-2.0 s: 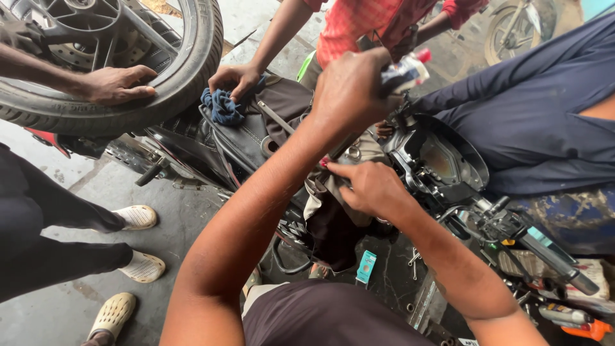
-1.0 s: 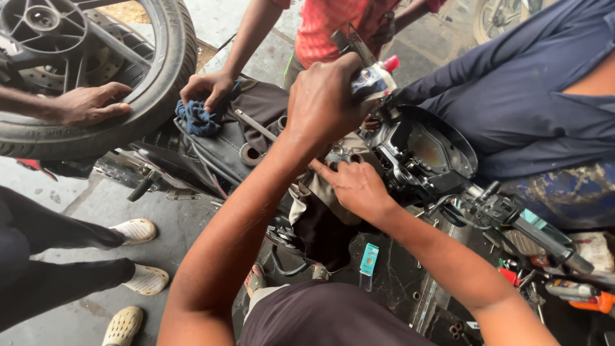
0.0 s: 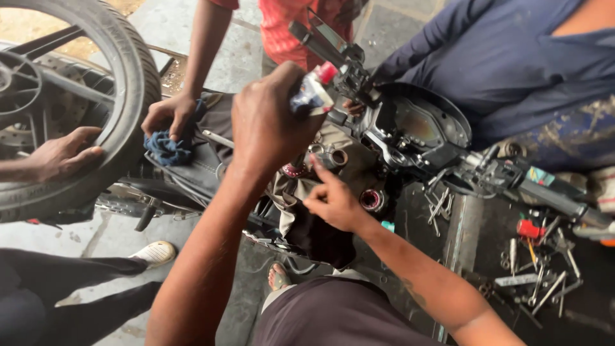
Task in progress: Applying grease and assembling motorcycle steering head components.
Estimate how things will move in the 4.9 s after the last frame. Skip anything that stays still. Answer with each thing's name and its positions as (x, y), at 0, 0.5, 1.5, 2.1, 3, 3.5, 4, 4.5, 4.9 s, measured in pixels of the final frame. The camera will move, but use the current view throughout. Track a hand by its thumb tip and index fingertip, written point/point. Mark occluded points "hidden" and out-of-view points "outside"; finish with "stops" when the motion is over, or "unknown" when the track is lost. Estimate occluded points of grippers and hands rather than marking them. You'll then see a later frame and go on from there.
grease pouch with red nozzle: (311, 93) (307, 97) (300, 98) (282, 108) (228, 284) (227, 278) stops
steering stem with lower triple clamp: (296, 159) (299, 159) (302, 154) (309, 145) (273, 198) (265, 195) stops
left hand: (323, 105)/(300, 88) (321, 109)/(302, 87) (322, 108)/(299, 88) (313, 107)/(294, 88) (250, 236)/(215, 234) (253, 229)/(220, 225) (257, 227)/(223, 221) stops
right hand: (309, 202)/(315, 155) (293, 206)/(303, 161) (312, 204)/(305, 174) (284, 216)/(300, 167) (295, 208)/(286, 179) (291, 204)/(271, 183) (294, 187)/(277, 184) (289, 188)/(265, 193) (304, 178)/(293, 177)

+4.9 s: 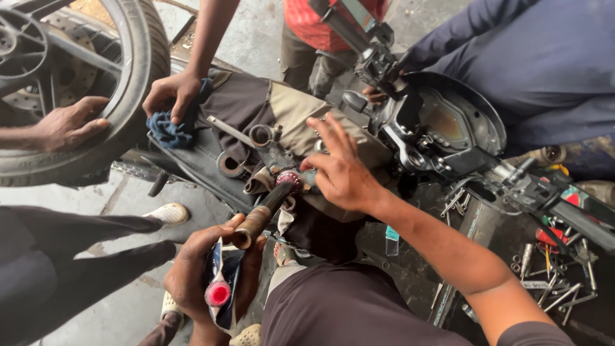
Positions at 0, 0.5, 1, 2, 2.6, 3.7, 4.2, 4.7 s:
grease pouch with red nozzle: (222, 285) (216, 281) (227, 260) (237, 243) (212, 243) (264, 192) (224, 287) (290, 285)
steering stem with lower triple clamp: (275, 198) (274, 198) (281, 197) (284, 204) (285, 208) (302, 192) (286, 175) (298, 178)
left hand: (266, 237)/(228, 227) (260, 232)/(224, 221) (267, 216)/(229, 204) (272, 207)/(242, 196) (270, 219)/(231, 198) (304, 175)/(282, 156) (238, 283)/(230, 252) (267, 300)/(287, 265)
right hand: (322, 172)/(310, 169) (304, 201)/(294, 174) (312, 206)/(305, 179) (299, 207)/(301, 171) (339, 177)/(337, 147) (324, 164)/(329, 139) (322, 171)/(331, 148) (333, 250)/(330, 240)

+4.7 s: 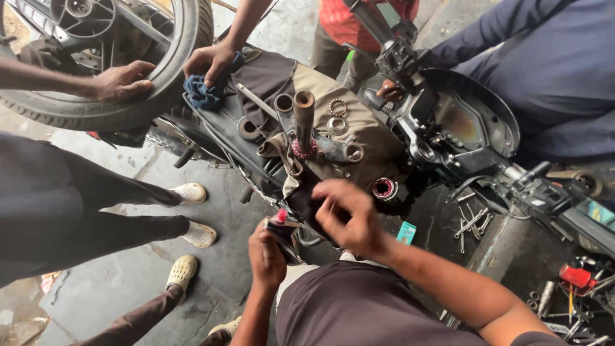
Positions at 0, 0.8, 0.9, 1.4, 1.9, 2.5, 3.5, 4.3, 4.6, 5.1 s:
grease pouch with red nozzle: (283, 235) (320, 238) (326, 240) (284, 224) (288, 123) (278, 148) (259, 179) (259, 173) (260, 172) (273, 140)
steering stem with lower triple clamp: (304, 133) (304, 133) (304, 133) (304, 133) (306, 123) (300, 127) (288, 135) (288, 135) (288, 134) (288, 125)
left hand: (258, 238)/(283, 221) (315, 234)/(319, 242) (322, 237)/(322, 246) (320, 224)/(296, 208) (304, 106)/(296, 106) (295, 120)/(281, 118) (274, 141)/(257, 149) (276, 138)/(258, 145) (279, 136)/(261, 144) (283, 111)/(265, 113)
right hand: (325, 202)/(324, 187) (339, 245)/(321, 218) (346, 245)/(325, 221) (357, 210)/(343, 184) (317, 158)/(311, 128) (320, 154)/(318, 133) (311, 154)/(295, 135) (309, 163)/(312, 145) (309, 164)/(311, 142) (292, 175)/(301, 139)

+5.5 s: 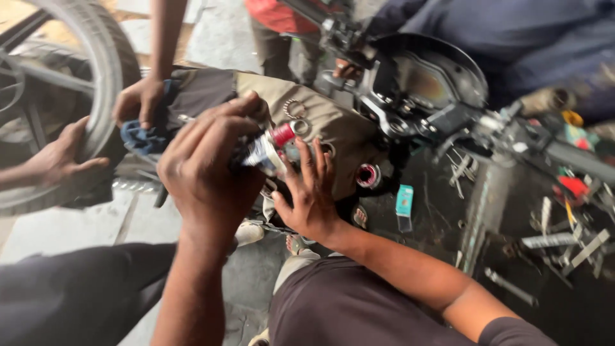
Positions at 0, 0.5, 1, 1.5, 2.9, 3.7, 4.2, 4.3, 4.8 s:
grease pouch with red nozzle: (261, 151) (287, 122) (288, 116) (298, 116) (312, 126) (297, 134) (238, 265) (244, 258) (251, 245)
steering stem with lower triple clamp: (286, 154) (278, 165) (273, 167) (275, 167) (280, 171) (280, 166) (234, 187) (236, 188) (246, 179)
left hand: (252, 145)/(250, 131) (263, 114)/(264, 97) (261, 109)/(261, 74) (266, 106)/(266, 76) (282, 112)/(282, 90) (269, 131)/(269, 92) (245, 232)/(209, 225) (250, 231)/(208, 221) (255, 218)/(211, 205)
right hand: (275, 196)/(284, 158) (286, 191)/(288, 159) (272, 207)/(280, 167) (292, 186)/(282, 166) (295, 194)/(286, 167) (315, 172)/(314, 143) (296, 162)/(261, 146) (288, 159)/(253, 152) (278, 151)/(262, 158)

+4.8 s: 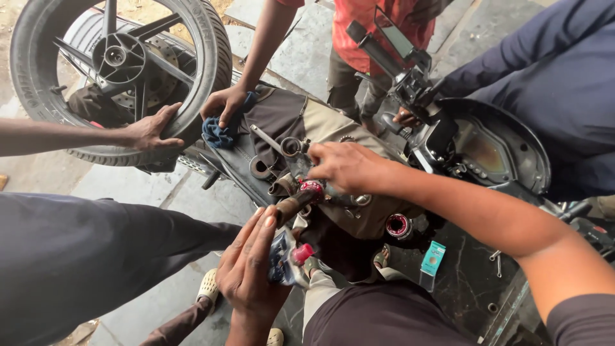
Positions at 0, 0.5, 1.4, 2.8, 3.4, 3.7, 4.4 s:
grease pouch with red nozzle: (287, 259) (278, 271) (274, 278) (298, 223) (350, 156) (368, 167) (364, 167)
steering stem with lower triple clamp: (301, 199) (295, 198) (297, 197) (262, 180) (325, 187) (342, 195) (340, 193)
left hand: (297, 236)/(266, 214) (293, 245)/(264, 224) (283, 255)/(256, 230) (282, 219)/(270, 172) (313, 149)/(323, 135) (341, 149)/(355, 127) (330, 161)/(358, 122)
right hand: (327, 175)/(310, 177) (323, 190)/(300, 190) (326, 188)/(303, 186) (314, 220)/(311, 189) (333, 229)/(317, 193) (321, 196)/(317, 182) (321, 195)/(319, 182)

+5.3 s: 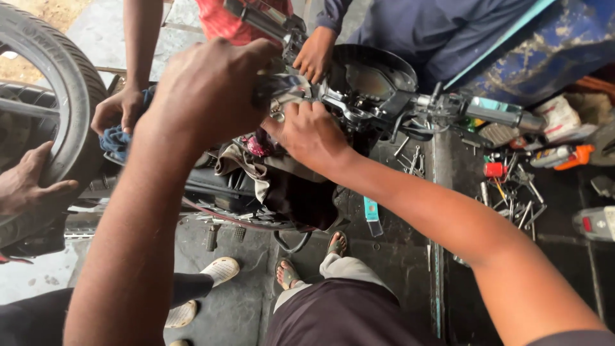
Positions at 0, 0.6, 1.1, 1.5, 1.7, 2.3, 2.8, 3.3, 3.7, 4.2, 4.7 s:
grease pouch with red nozzle: (283, 89) (267, 111) (251, 149) (236, 176) (239, 176) (243, 179) (245, 178) (232, 178) (230, 213) (220, 264) (232, 281)
steering stem with lower triple clamp: (261, 135) (255, 142) (274, 123) (265, 138) (269, 138) (273, 141) (280, 142) (267, 145) (248, 168) (253, 149) (258, 132)
left hand: (251, 85)/(269, 59) (254, 105)/(248, 70) (246, 159)/(249, 84) (237, 179)/(228, 113) (242, 178)/(229, 115) (242, 183)/(236, 118) (245, 178)/(237, 114) (258, 188)/(222, 177) (248, 204)/(220, 206) (226, 278)/(203, 249) (228, 286)/(224, 269)
right hand: (279, 132)/(258, 106) (292, 130)/(255, 130) (256, 213)/(254, 150) (262, 188)/(236, 146) (265, 205)/(256, 150) (246, 203)/(252, 151) (230, 221)/(247, 141) (276, 170)/(279, 118) (231, 191)/(223, 116) (232, 152)/(227, 121) (242, 116)/(261, 41)

